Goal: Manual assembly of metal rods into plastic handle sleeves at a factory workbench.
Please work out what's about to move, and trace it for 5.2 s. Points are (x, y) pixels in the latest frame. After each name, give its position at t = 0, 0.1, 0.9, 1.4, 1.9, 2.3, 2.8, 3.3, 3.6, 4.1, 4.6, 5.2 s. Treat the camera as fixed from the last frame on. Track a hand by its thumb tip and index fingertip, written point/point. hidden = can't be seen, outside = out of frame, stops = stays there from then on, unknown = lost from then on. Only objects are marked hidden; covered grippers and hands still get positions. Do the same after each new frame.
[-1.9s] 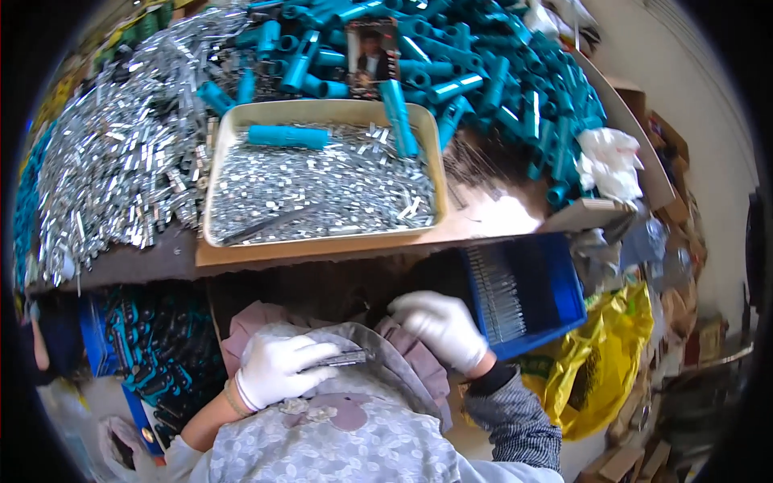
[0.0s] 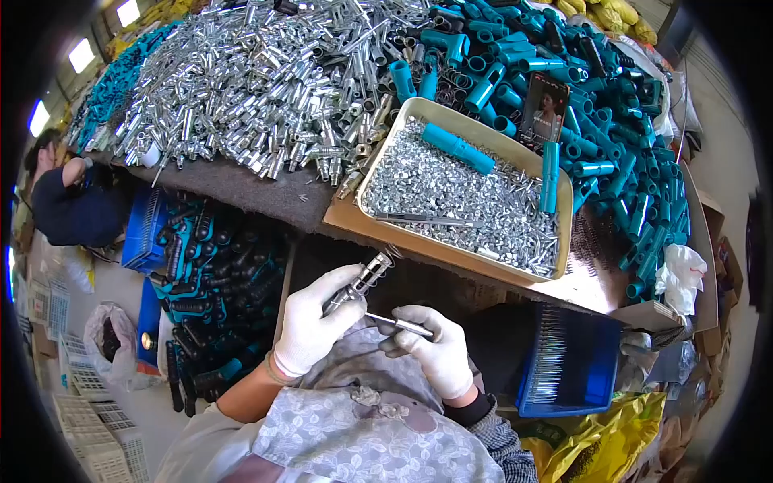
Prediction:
metal valve body with spring: (360, 283) (361, 284) (374, 324) (384, 346) (391, 324) (392, 326) (406, 321) (398, 337) (379, 359) hidden hidden hidden
thin metal needle rod: (401, 324) (401, 327) (462, 323) (434, 342) hidden hidden hidden hidden hidden hidden hidden hidden
teal plastic handle sleeve: (550, 178) (550, 178) (550, 178) (550, 178) (550, 178) (550, 178) (570, 165) (473, 344) (424, 364) (426, 370) (438, 358) (430, 353)
left hand: (359, 307)/(357, 272) (359, 305)/(358, 273) (370, 338)/(373, 310) (382, 365)/(392, 335) (381, 348)/(384, 318) (381, 345)/(383, 318) (397, 342)/(398, 312) (391, 357)/(403, 331) (398, 384)/(410, 347) (433, 387)/(449, 354) (422, 376)/(437, 344) (418, 373)/(430, 338)
right hand: (400, 334)/(394, 313) (399, 338)/(398, 320) (482, 327)/(482, 322) (419, 353)/(427, 334) (527, 206)/(527, 198) (544, 115)/(561, 100) (562, 184)/(571, 186) (475, 364)/(471, 333) (430, 372)/(425, 349) (438, 364)/(432, 336) (574, 265)/(575, 265) (541, 238)/(543, 237)

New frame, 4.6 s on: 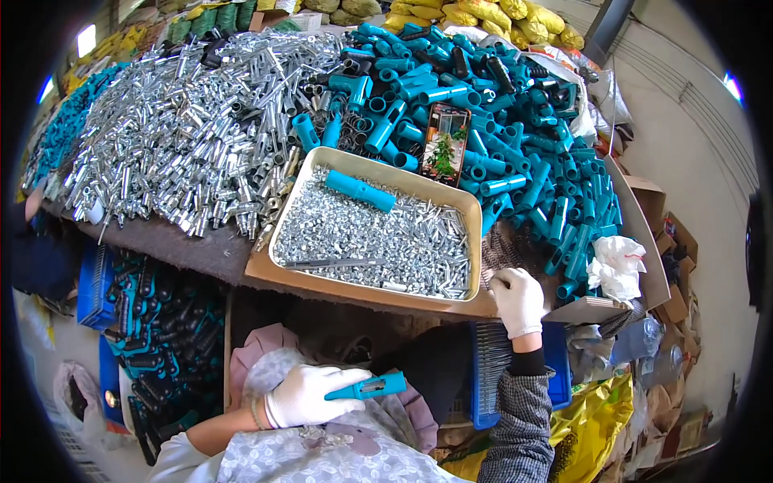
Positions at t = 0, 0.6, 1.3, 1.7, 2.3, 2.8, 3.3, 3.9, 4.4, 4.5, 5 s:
teal plastic handle sleeve: (366, 388) (355, 385) (328, 375) (318, 377) (336, 389) (329, 389) (344, 378) (323, 339) (274, 321) (269, 316) (273, 312)
left hand: (359, 407)/(366, 375) (353, 404)/(357, 371) (338, 393)/(337, 364) (338, 388)/(337, 362) (342, 404)/(347, 374) (329, 406)/(335, 374) (326, 400)/(333, 360) (297, 369)/(311, 347) (276, 359)/(286, 332) (270, 356)/(281, 331) (266, 353)/(280, 327)
right hand: (496, 280)/(497, 280) (456, 261)/(459, 259) (377, 351)/(374, 345) (350, 381)/(351, 375) (348, 401)/(353, 383) (343, 400)/(349, 382) (355, 391)/(363, 371) (397, 203)/(396, 204) (267, 143)/(276, 141) (259, 151)/(269, 149) (327, 185)/(319, 167)

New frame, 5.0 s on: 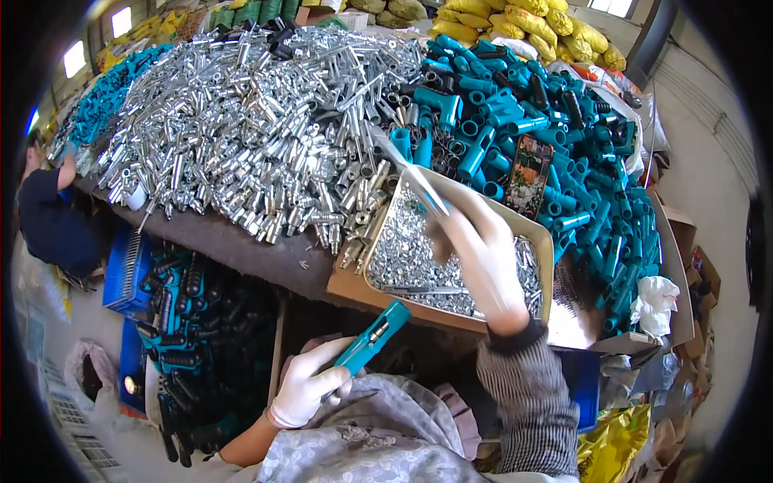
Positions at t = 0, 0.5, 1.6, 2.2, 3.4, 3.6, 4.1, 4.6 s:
metal valve body with spring: hidden (409, 392) (381, 388) hidden hidden hidden hidden hidden
teal plastic handle sleeve: (373, 338) (457, 361) (438, 374) (416, 398) (429, 394) (437, 371) (433, 369) (425, 368)
long silver metal stem: (411, 175) (476, 358) (529, 298) (540, 304) stops
left hand: (349, 373)/(362, 345) (432, 400)/(432, 360) (406, 405)/(413, 364) (399, 416)/(422, 384) (396, 411)/(424, 388) (403, 390)/(430, 362) (417, 392)/(428, 356) (408, 390)/(419, 357)
right hand: (446, 213)/(431, 190) (490, 393)/(490, 369) (529, 314)/(530, 299) (417, 408)/(423, 388) (418, 411)/(426, 382) (435, 372)/(439, 349) (457, 263)/(464, 262) (470, 256)/(474, 255)

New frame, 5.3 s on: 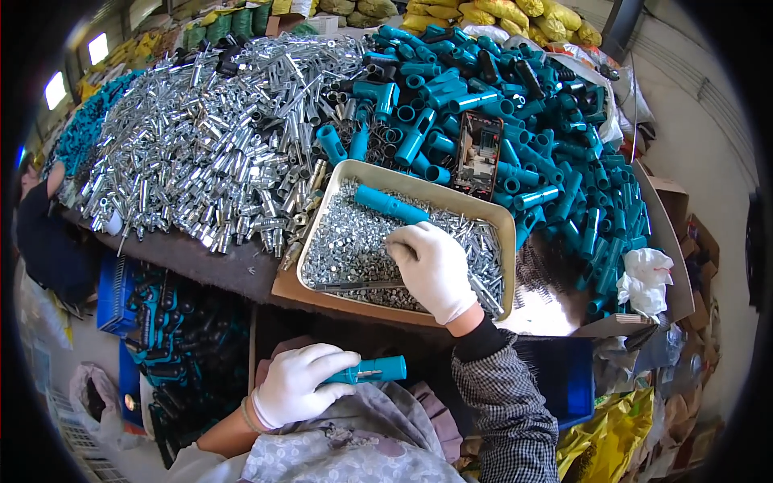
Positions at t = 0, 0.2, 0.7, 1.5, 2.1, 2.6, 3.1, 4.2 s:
teal plastic handle sleeve: (365, 371) (359, 374) (365, 402) (339, 389) (341, 361) (345, 332) (348, 336) (347, 340)
left hand: (352, 392)/(354, 360) (345, 393)/(347, 363) (355, 416)/(372, 366) (351, 408)/(345, 361) (331, 393)/(327, 354) (333, 359)/(338, 327) (342, 367)/(339, 331) (333, 372)/(339, 336)
right hand: (395, 247)/(394, 243) (395, 287)/(396, 285) (363, 388)/(369, 380) (362, 389)/(351, 372) (378, 249)/(381, 249) (361, 336)/(368, 330) (357, 350)/(364, 344) (351, 357)/(357, 354)

